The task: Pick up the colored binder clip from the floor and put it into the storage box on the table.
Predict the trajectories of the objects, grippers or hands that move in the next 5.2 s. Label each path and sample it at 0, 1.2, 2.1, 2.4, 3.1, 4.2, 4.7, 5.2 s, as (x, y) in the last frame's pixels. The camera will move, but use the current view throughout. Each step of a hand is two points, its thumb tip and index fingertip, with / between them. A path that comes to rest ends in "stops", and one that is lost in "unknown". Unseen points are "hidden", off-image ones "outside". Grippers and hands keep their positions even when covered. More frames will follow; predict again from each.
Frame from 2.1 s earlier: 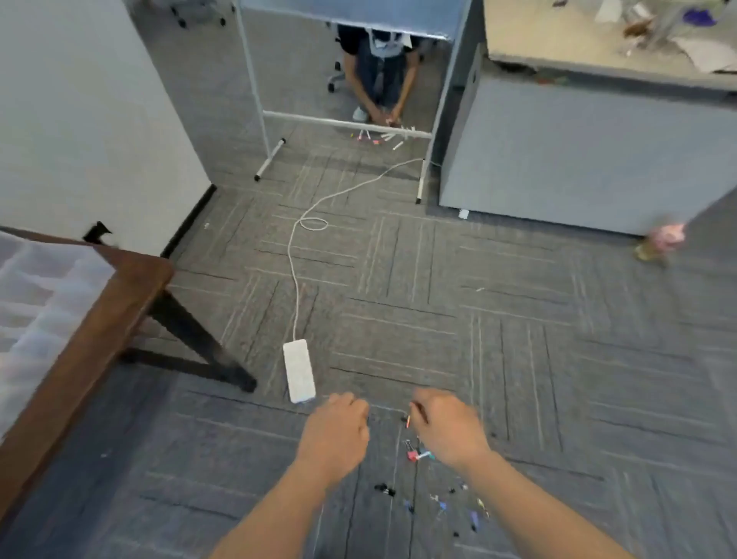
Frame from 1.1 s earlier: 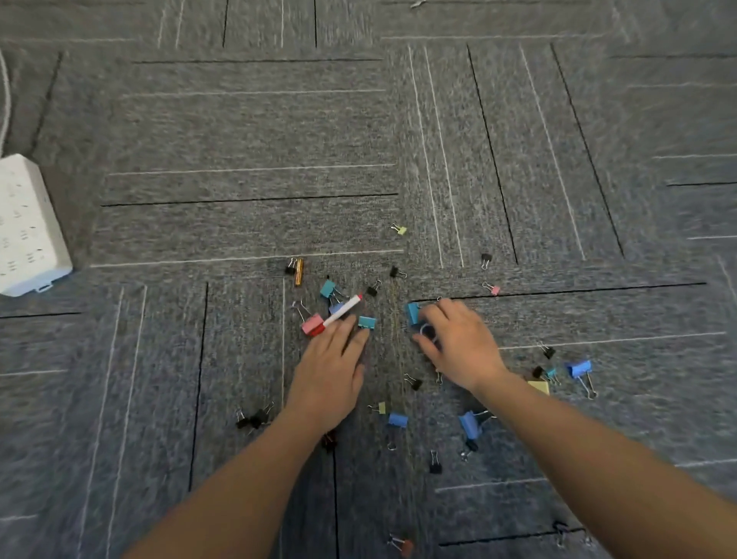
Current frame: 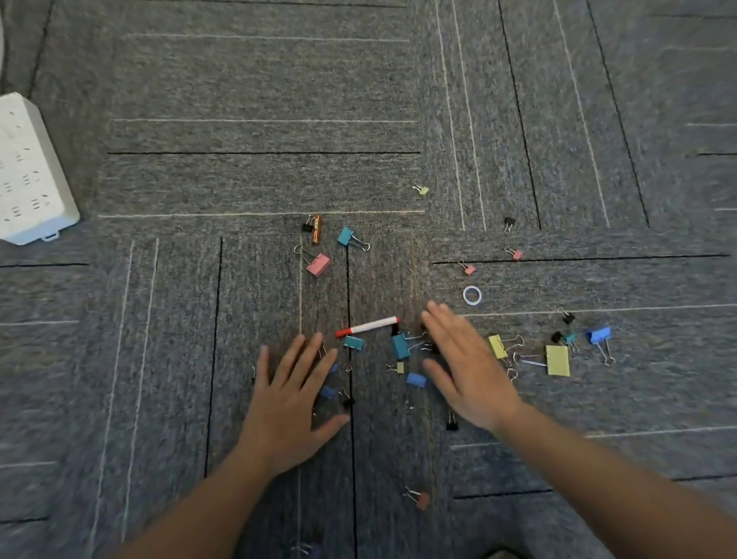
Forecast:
bunch of colored binder clips: (401, 360) (428, 396) (432, 353) (361, 383) stops
large yellow binder clip: (557, 361) (479, 383) (460, 363) (460, 325) hidden hidden hidden hidden
yellow binder clip: (497, 346) (422, 393) (422, 370) (378, 344) hidden hidden hidden hidden
left hand: (345, 412)/(329, 351) (424, 438)/(430, 356) (410, 359)/(412, 357) (366, 339)/(365, 332) unknown
right hand: (426, 357)/(426, 311) (451, 440)/(462, 364) (462, 365)/(463, 337) (455, 329)/(458, 313) unknown

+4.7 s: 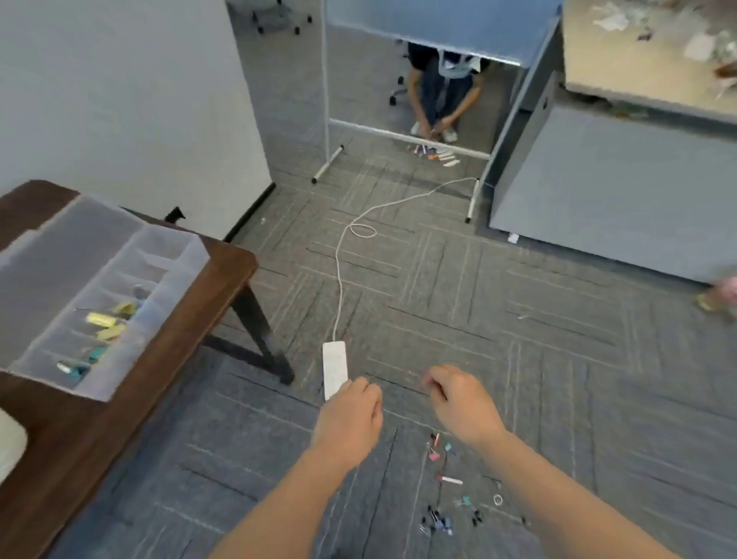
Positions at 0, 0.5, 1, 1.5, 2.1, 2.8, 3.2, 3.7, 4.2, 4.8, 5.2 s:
gold battery: (436, 440) (436, 440) (440, 438) hidden hidden (457, 522) (457, 523) (461, 511) (475, 510) (492, 509) (492, 509)
bunch of colored binder clips: (438, 521) (438, 521) (438, 521) (438, 521) (472, 531) (454, 530) (459, 531) (455, 533) (455, 535) (459, 540) (470, 558)
left hand: (378, 397)/(376, 401) (442, 509)/(447, 506) (454, 459)/(460, 445) (425, 485)/(424, 469) (469, 535)/(470, 504) (442, 517)/(450, 500) (452, 528)/(455, 516) (455, 510)/(463, 501) (443, 502)/(455, 494) (450, 551)/(452, 521) outside/(474, 532)
right hand: (435, 387)/(423, 390) (533, 540)/(525, 519) (496, 480)/(500, 460) (505, 498)/(500, 482) (495, 539)/(493, 518) (486, 452)/(489, 436) (478, 535)/(472, 519) (463, 523)/(462, 518) (467, 513)/(467, 510) (468, 558)/(472, 533) outside

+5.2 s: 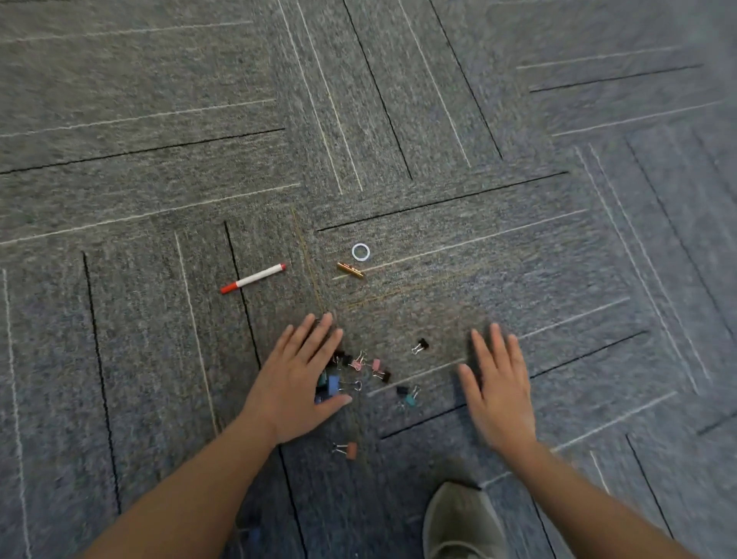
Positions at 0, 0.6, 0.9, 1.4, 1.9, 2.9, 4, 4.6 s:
bunch of colored binder clips: (342, 376) (334, 382) (322, 390) (322, 390) (311, 362) outside hidden hidden
left hand: (349, 393)/(335, 328) (332, 493)/(305, 391) (296, 548)/(276, 450) (348, 473)/(297, 382) (310, 374)/(288, 344) outside unknown
right hand: (464, 364)/(475, 332) (382, 409)/(387, 344) (350, 433)/(356, 358) (347, 431)/(329, 355) (324, 358)/(323, 335) unknown

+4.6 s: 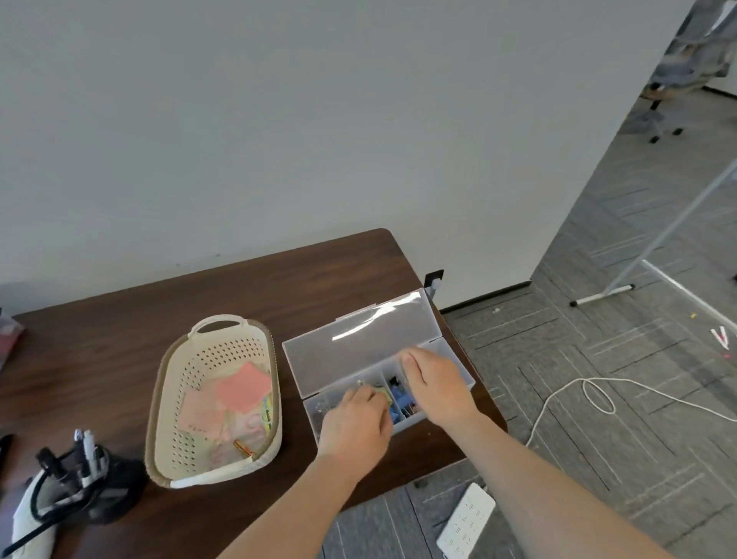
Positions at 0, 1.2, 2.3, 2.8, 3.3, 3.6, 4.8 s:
left hand: (389, 405)/(391, 402) outside outside outside outside outside (359, 392)/(357, 404)
right hand: (404, 356)/(396, 364) outside outside outside outside outside (370, 362)/(380, 370)

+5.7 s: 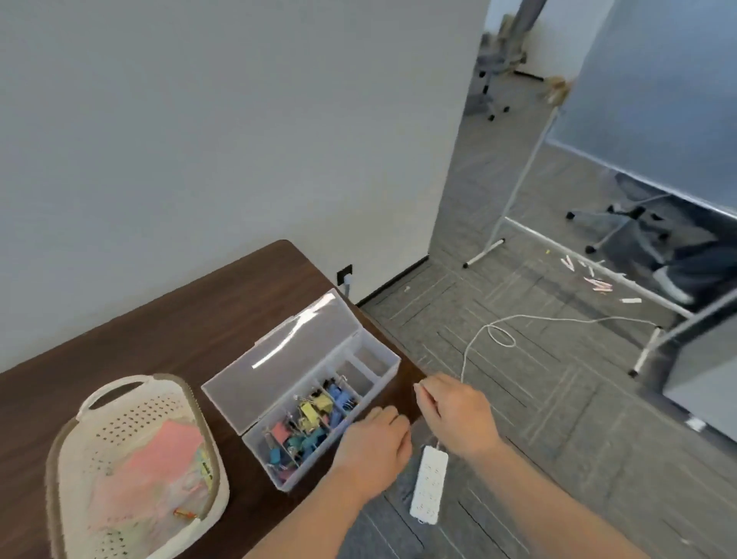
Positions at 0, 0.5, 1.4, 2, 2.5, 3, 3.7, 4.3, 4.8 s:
left hand: (412, 431)/(405, 437) outside outside outside outside outside outside outside (287, 387)/(280, 395)
right hand: (420, 384)/(428, 403) outside outside outside outside outside outside outside (301, 352)/(312, 364)

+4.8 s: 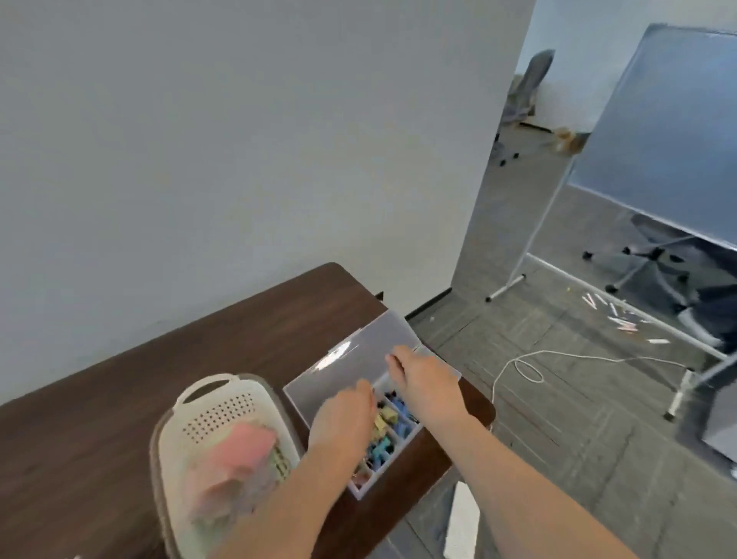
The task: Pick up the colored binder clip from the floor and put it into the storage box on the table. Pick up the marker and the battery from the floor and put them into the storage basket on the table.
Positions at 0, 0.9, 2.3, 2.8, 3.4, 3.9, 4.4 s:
white marker with red cap: hidden hidden outside outside outside (163, 554) hidden
left hand: (372, 389)/(363, 397) (495, 443)/(488, 450) outside outside outside outside (189, 541)/(183, 548)
right hand: (389, 355)/(397, 368) (503, 413)/(506, 423) outside outside outside (226, 506)/(240, 498) (225, 490)/(227, 485)

